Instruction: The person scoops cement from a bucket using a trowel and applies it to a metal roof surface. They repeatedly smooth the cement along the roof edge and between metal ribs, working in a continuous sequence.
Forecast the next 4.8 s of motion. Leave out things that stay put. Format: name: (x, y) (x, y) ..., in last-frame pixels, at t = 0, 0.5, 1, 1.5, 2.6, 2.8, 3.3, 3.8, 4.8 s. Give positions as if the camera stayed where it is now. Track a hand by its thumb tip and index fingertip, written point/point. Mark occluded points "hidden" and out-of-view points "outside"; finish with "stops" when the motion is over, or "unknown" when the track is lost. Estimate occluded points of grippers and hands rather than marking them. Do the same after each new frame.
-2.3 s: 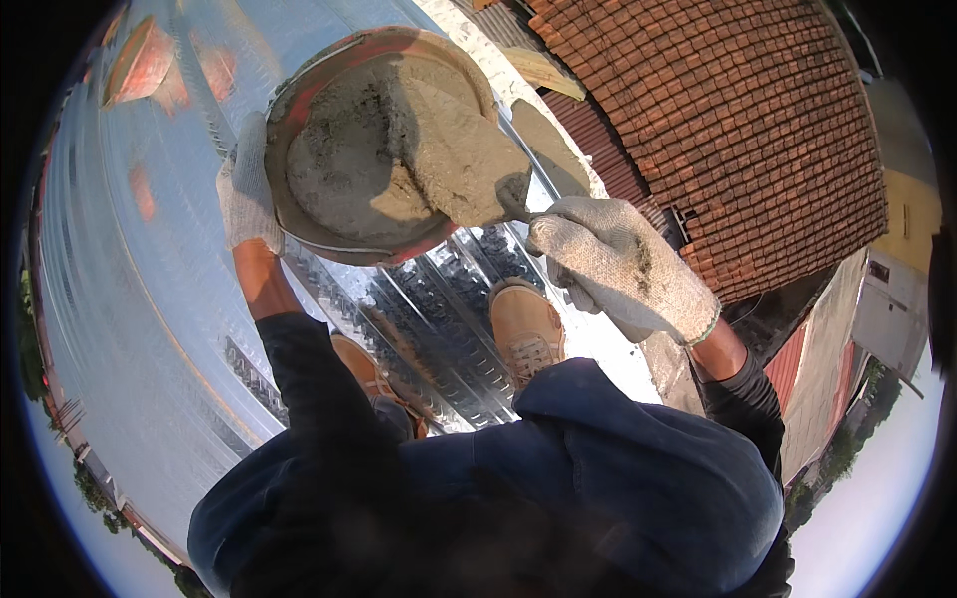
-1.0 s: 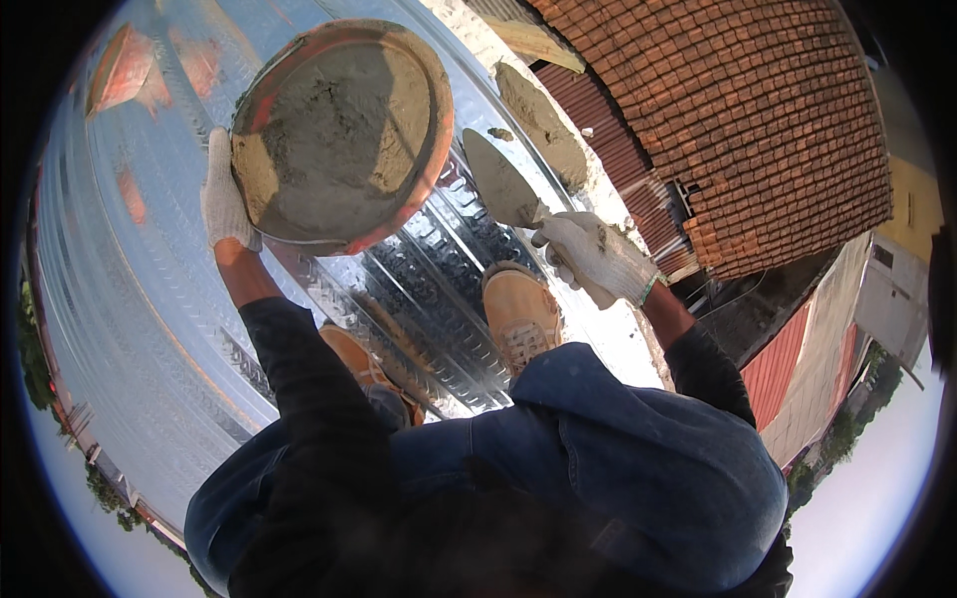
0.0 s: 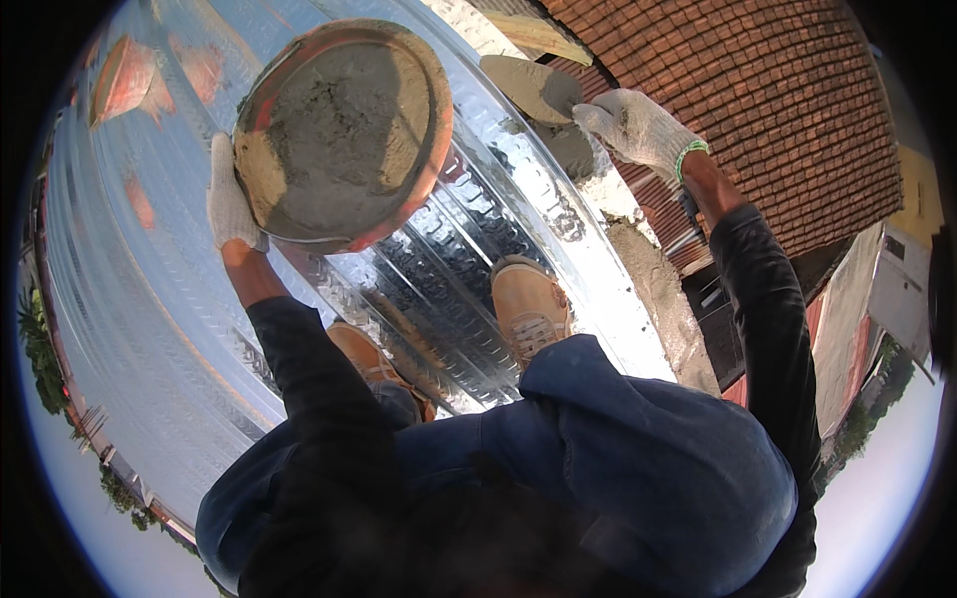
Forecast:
red bucket of cement: (342, 136) (342, 138) (339, 135) (334, 138) (330, 140) (326, 142) (328, 138) (360, 142) (393, 132)
metal masonry trowel: (544, 93) (588, 163) (593, 157) (528, 69) (567, 126) (574, 145) (608, 142) (478, 50) (479, 136)
left hand: (218, 142)/(247, 132) (215, 143)/(246, 133) (214, 143)/(243, 134) (210, 149)/(240, 136) (208, 148)/(241, 134) (206, 150)/(238, 136) (211, 147)/(241, 132) (225, 145)/(244, 144) (251, 100)/(262, 97)
right hand: (579, 114)/(603, 132) (623, 191)/(631, 196) (627, 193)/(630, 193) (564, 87)/(580, 85) (613, 165)/(624, 171) (612, 178)/(624, 182) (641, 186)/(637, 198) (573, 148)/(580, 113) (576, 208)/(561, 213)

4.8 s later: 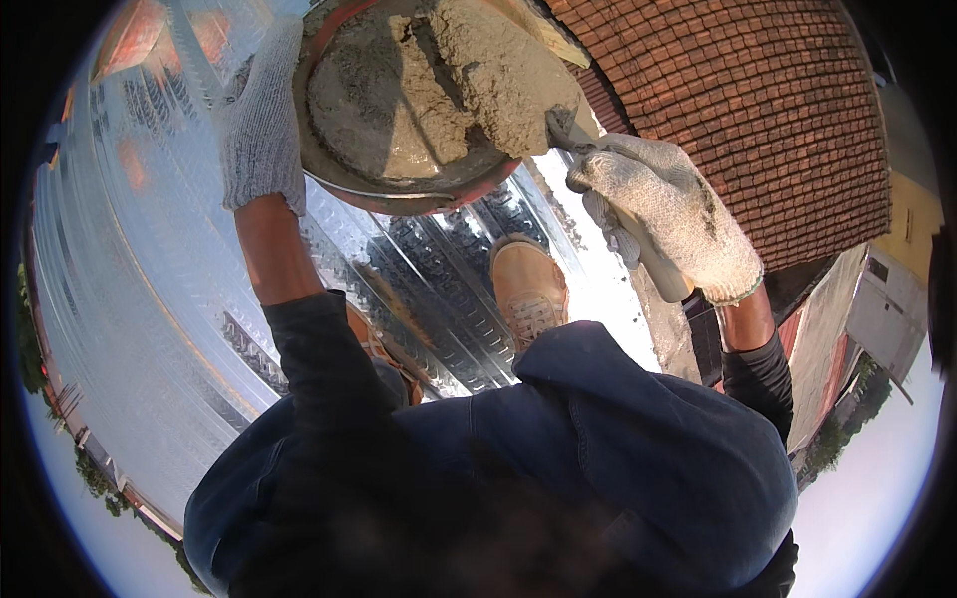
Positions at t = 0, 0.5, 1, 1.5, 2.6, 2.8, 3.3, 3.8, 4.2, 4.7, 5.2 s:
red bucket of cement: (419, 93) (399, 88) (401, 84) (377, 88) (381, 92) (394, 91) (425, 95) (424, 90) (424, 88) (352, 93) (349, 91)
metal masonry trowel: (516, 99) (630, 192) (614, 175) (648, 247) (649, 265) (650, 216) (511, 95) (439, 147) (488, 118) (669, 188) (643, 166)
left hand: (283, 37)/(288, 43) (261, 28)/(269, 29) (270, 13)/(279, 22) (245, 34)/(256, 47) (245, 32)/(250, 43) (260, 34)/(268, 36) (308, 42)/(311, 43) (304, 29)/(317, 41) (279, 36)/(283, 33) (236, 68)/(254, 68) (236, 71)/(257, 69)
right hand: (607, 175)/(585, 184) (642, 261)/(660, 257) (652, 215)/(656, 214) (675, 278)/(684, 282) (673, 292)/(682, 297) (670, 268)/(680, 265) (610, 188)/(610, 152) (535, 217)/(529, 184) (587, 185)/(576, 171) (671, 266)/(686, 258) (674, 227)/(680, 211)

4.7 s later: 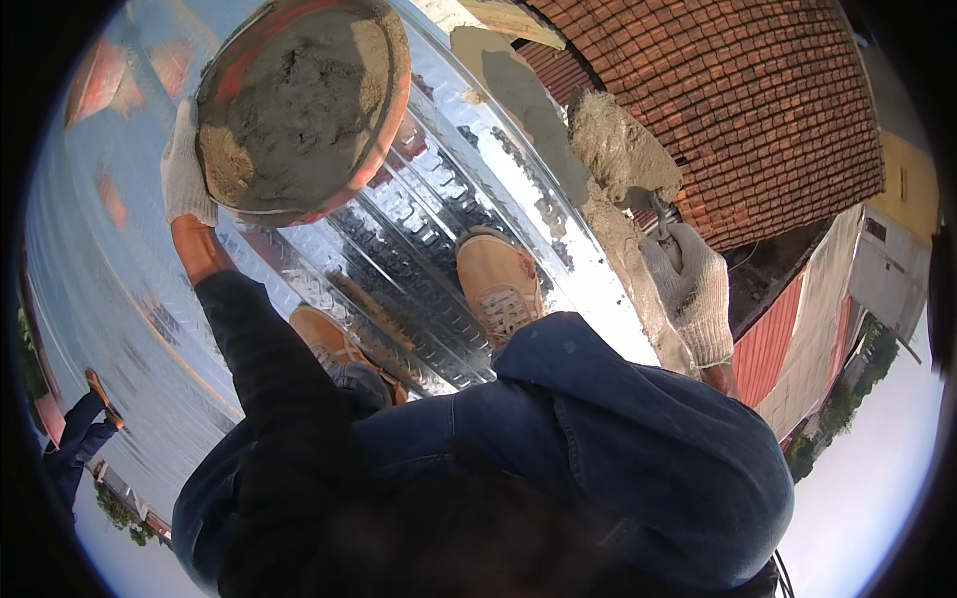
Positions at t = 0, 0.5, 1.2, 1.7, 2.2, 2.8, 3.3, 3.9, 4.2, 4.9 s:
red bucket of cement: (302, 109) (300, 107) (305, 124) (292, 131) (278, 130) (277, 123) stops
metal masonry trowel: (632, 161) (606, 142) (533, 72) (609, 180) (603, 137) (583, 93) (557, 109) (557, 104) (554, 106) (562, 103)
left hand: (186, 105)/(206, 101) (188, 107)/(210, 100) (182, 119)/(203, 113) (179, 121)/(195, 115) (176, 125)/(194, 120) (176, 122)/(197, 117) stops
right hand: (642, 244)/(659, 234) (644, 202)/(651, 184) (583, 86)/(600, 79) (657, 191)/(673, 188) (647, 166)/(663, 167) (596, 170)/(613, 155) (578, 174)/(597, 162) (579, 170)/(598, 164) (576, 172)/(594, 165) (580, 181)/(599, 174)

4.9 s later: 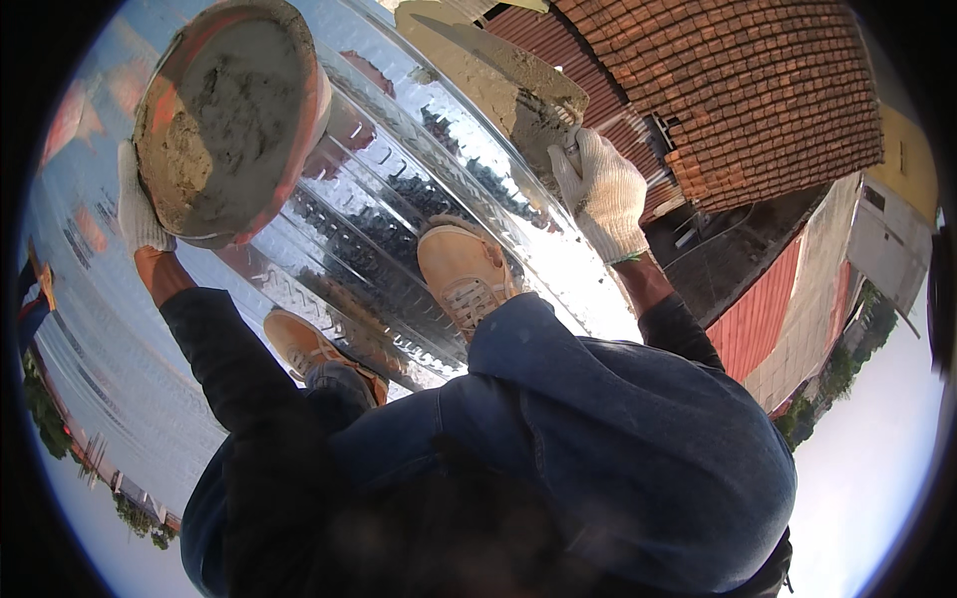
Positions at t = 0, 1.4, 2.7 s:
metal masonry trowel: (526, 72) (598, 142) (517, 79)
right hand: (551, 156)/(573, 147) (635, 166)/(647, 162) (549, 154)/(568, 134)

